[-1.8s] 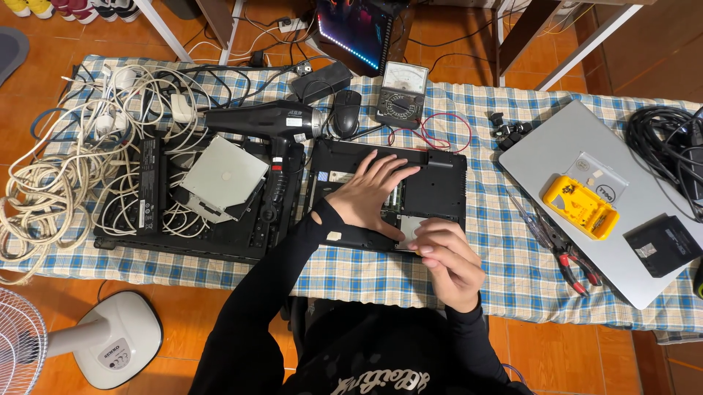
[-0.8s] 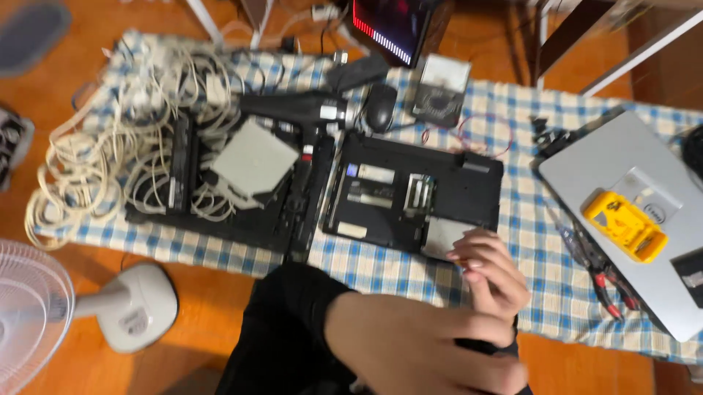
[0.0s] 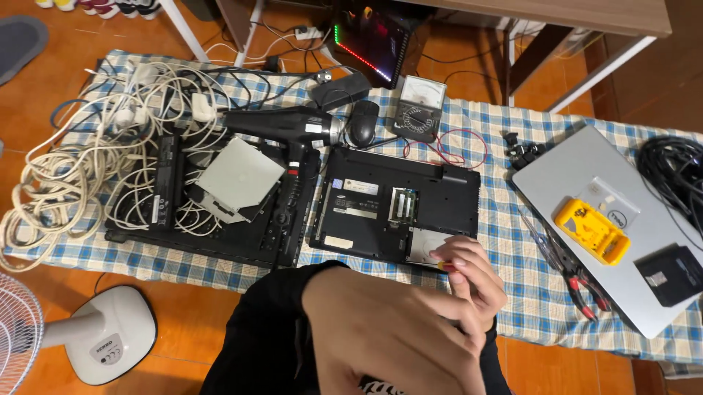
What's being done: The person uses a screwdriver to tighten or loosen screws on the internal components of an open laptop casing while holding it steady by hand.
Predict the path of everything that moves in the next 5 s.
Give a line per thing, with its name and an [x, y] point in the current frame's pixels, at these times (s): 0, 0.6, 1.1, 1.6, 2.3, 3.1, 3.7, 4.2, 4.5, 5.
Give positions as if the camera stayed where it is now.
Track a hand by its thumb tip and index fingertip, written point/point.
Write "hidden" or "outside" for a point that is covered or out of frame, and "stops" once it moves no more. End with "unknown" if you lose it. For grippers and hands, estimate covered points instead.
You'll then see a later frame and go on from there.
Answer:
left hand: outside outside/[469, 387] outside outside [437, 384]/[468, 371] [463, 336]/[482, 369] [420, 182]/[409, 176] [419, 206]/[409, 197] [418, 203]/[418, 186] [417, 207]/[418, 188]
right hand: [453, 269]/[455, 254] [451, 265]/[456, 248] [466, 279]/[468, 249] [454, 278]/[453, 253] [454, 270]/[460, 254] [453, 267]/[457, 251] [441, 268]/[448, 253] [430, 265]/[436, 253] [430, 263]/[431, 246] [446, 257]/[455, 237]

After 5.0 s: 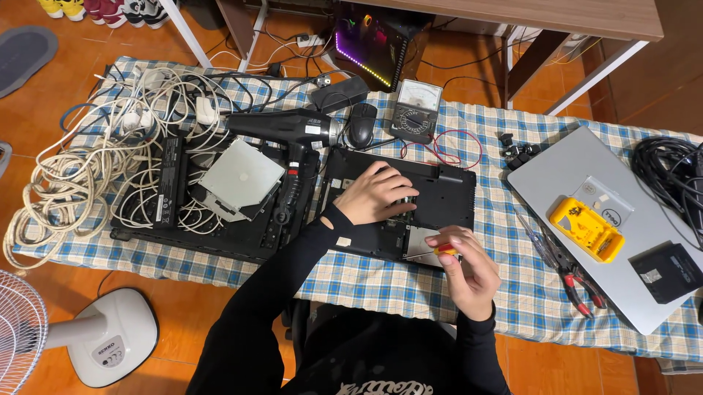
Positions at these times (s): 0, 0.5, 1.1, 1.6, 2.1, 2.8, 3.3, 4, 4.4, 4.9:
red and yellow screwdriver: [436, 251] [438, 250] [440, 250] [440, 251] [440, 251] [440, 253] [443, 237] [443, 240] [438, 245] [440, 249]
right hand: [442, 256]/[449, 235] [444, 256]/[454, 234] [446, 257]/[455, 235] [446, 256]/[456, 236] [446, 258]/[455, 236] [448, 259]/[455, 238] [454, 246]/[469, 224] [443, 243]/[463, 223] [431, 246]/[445, 231] [445, 251]/[454, 234]

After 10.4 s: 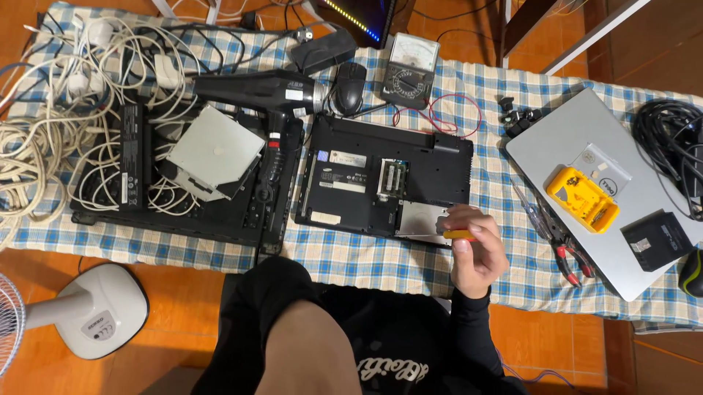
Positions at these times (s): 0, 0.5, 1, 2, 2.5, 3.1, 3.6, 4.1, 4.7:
right hand: [459, 240]/[471, 222] [461, 249]/[469, 228] [460, 247]/[476, 224] [450, 236]/[458, 223] [448, 235]/[452, 217] [445, 238]/[453, 218] [445, 234]/[451, 216] [451, 236]/[454, 215] [440, 239]/[449, 226]

